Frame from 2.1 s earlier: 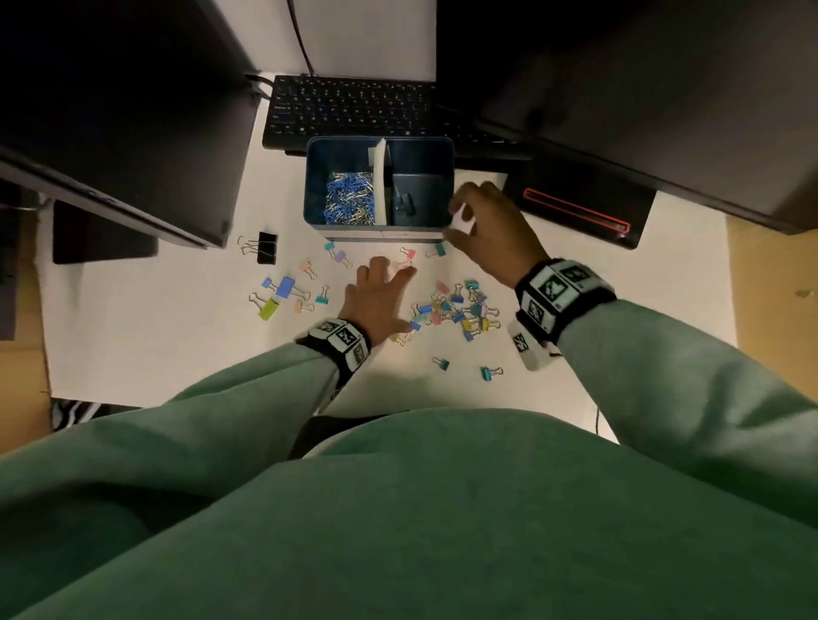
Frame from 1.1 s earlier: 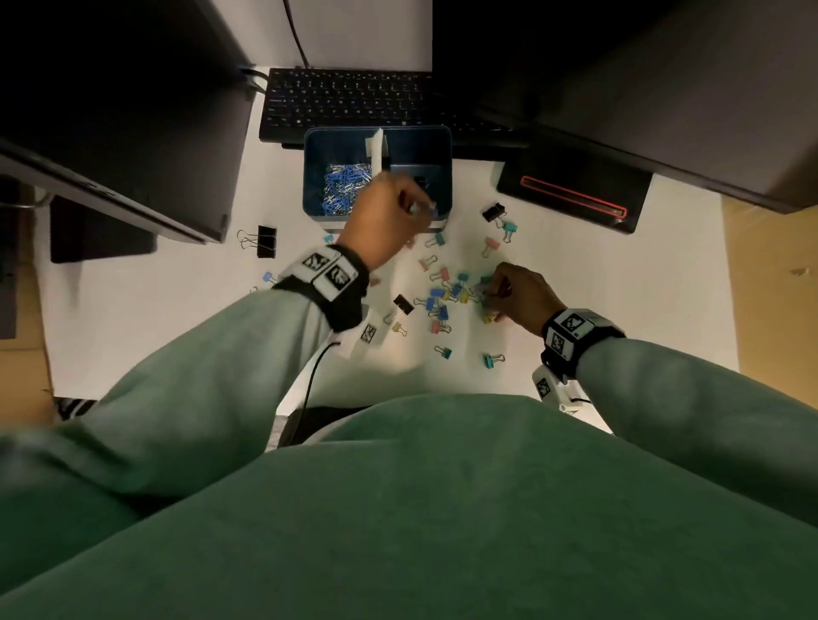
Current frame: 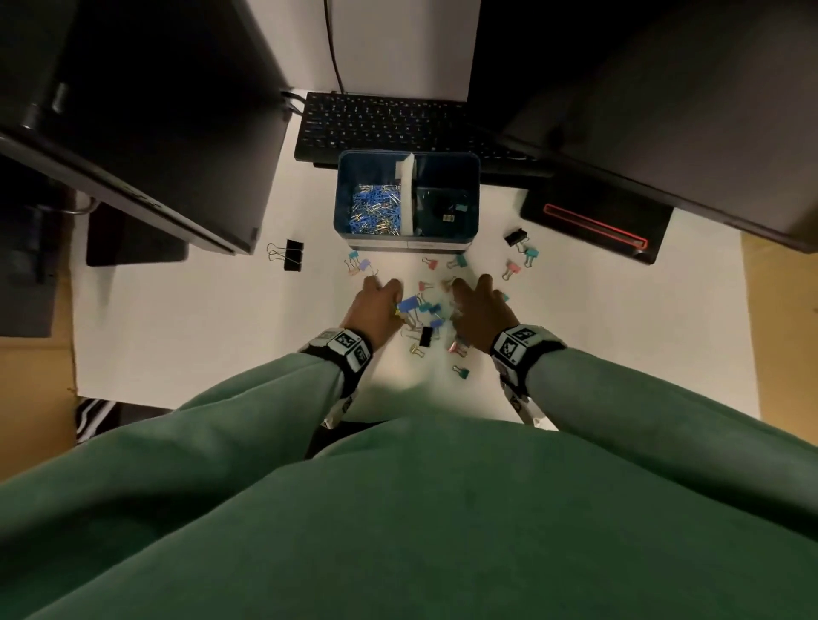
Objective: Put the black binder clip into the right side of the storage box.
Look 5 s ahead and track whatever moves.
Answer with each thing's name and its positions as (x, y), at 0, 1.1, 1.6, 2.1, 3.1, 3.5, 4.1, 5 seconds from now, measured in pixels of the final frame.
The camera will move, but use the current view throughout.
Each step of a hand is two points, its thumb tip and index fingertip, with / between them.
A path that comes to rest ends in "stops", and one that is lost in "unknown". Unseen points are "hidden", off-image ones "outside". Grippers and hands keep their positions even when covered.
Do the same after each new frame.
large black binder clip: (293, 256) (300, 254) (398, 289) hidden hidden hidden hidden hidden
medium black binder clip: (515, 236) (510, 239) (502, 291) hidden hidden hidden hidden hidden
large blue binder clip: (408, 306) (447, 317) (447, 317) (447, 317) (447, 317) (447, 317) (447, 317) (426, 216)
left hand: (394, 321)/(393, 304) (309, 269)/(297, 237) (407, 304)/(403, 281) (403, 232)/(402, 211) (432, 317)/(435, 305) (433, 237)/(439, 225) (423, 378)/(438, 311) (421, 231)/(427, 236)
right hand: (455, 322)/(454, 286) (499, 279)/(514, 235) (491, 301)/(493, 289) (469, 252)/(472, 222) (481, 319)/(479, 314) (444, 206)/(447, 200) (467, 377)/(463, 307) (483, 234)/(481, 228)

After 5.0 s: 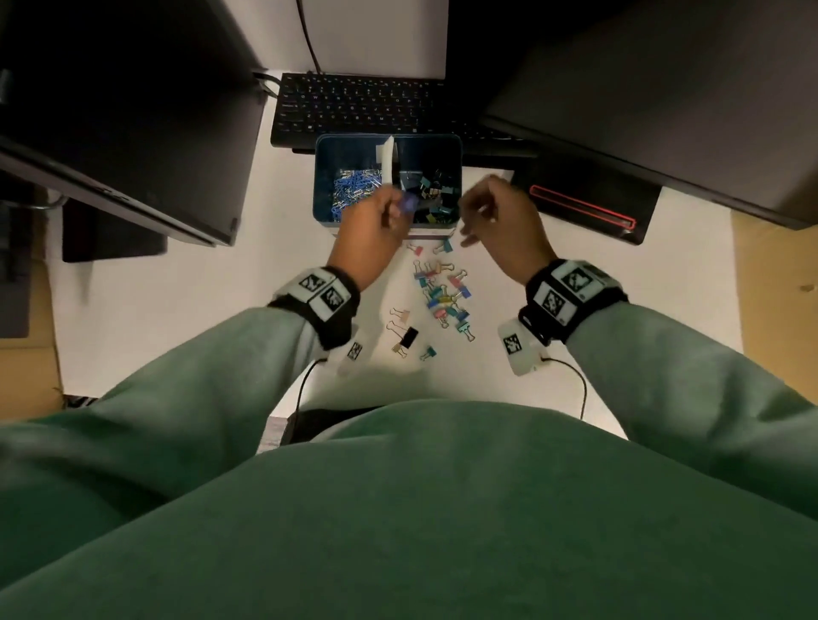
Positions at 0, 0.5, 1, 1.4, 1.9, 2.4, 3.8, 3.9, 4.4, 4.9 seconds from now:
small black binder clip: (409, 337) (409, 337) (409, 283) (408, 239) hidden hidden hidden hidden hidden hidden
large blue binder clip: (408, 202) (401, 177) stops
left hand: (401, 218)/(408, 223) (419, 359)/(410, 305) (403, 319)/(408, 307) (419, 252)/(423, 242) (433, 300)/(426, 266) (421, 303)/(421, 291) (413, 300)/(418, 289) (411, 301)/(415, 295) (420, 230)/(419, 229) (402, 352)/(400, 350)
right hand: (465, 219)/(463, 212) (447, 333)/(437, 276) (458, 300)/(459, 295) (433, 189)/(435, 184) (444, 330)/(455, 284) (465, 303)/(468, 290) (441, 303)/(450, 287) (455, 295)/(463, 284) (451, 184)/(455, 173) (444, 328)/(443, 296)

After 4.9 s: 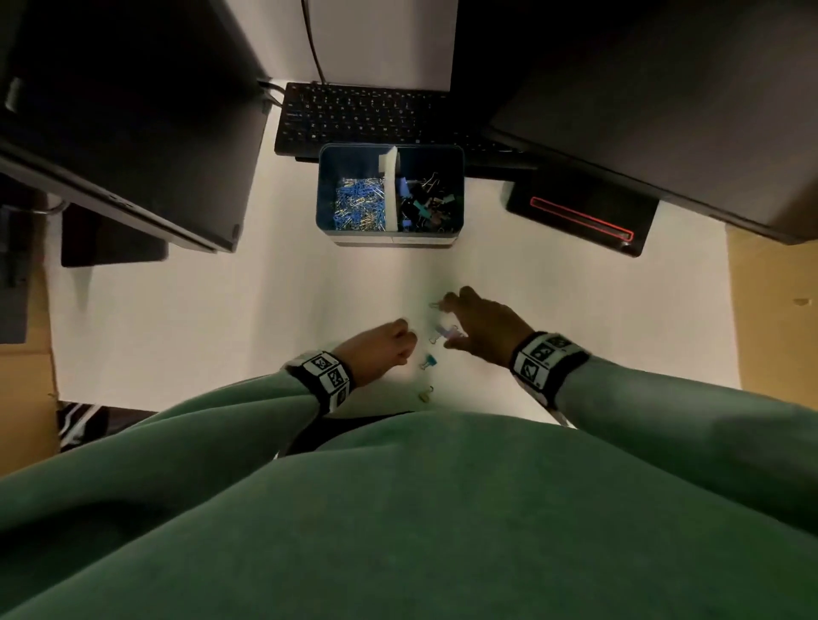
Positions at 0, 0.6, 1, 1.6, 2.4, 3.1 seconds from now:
left hand: (402, 360)/(400, 359) (419, 365)/(426, 356) (396, 310)/(403, 310) (425, 333)/(418, 322) (391, 316)/(407, 316) (405, 193)/(413, 182)
right hand: (446, 337)/(444, 305) (482, 316)/(481, 311) (446, 308)/(462, 316) (460, 324)/(469, 321) (433, 315)/(444, 304) (429, 190)/(430, 198)

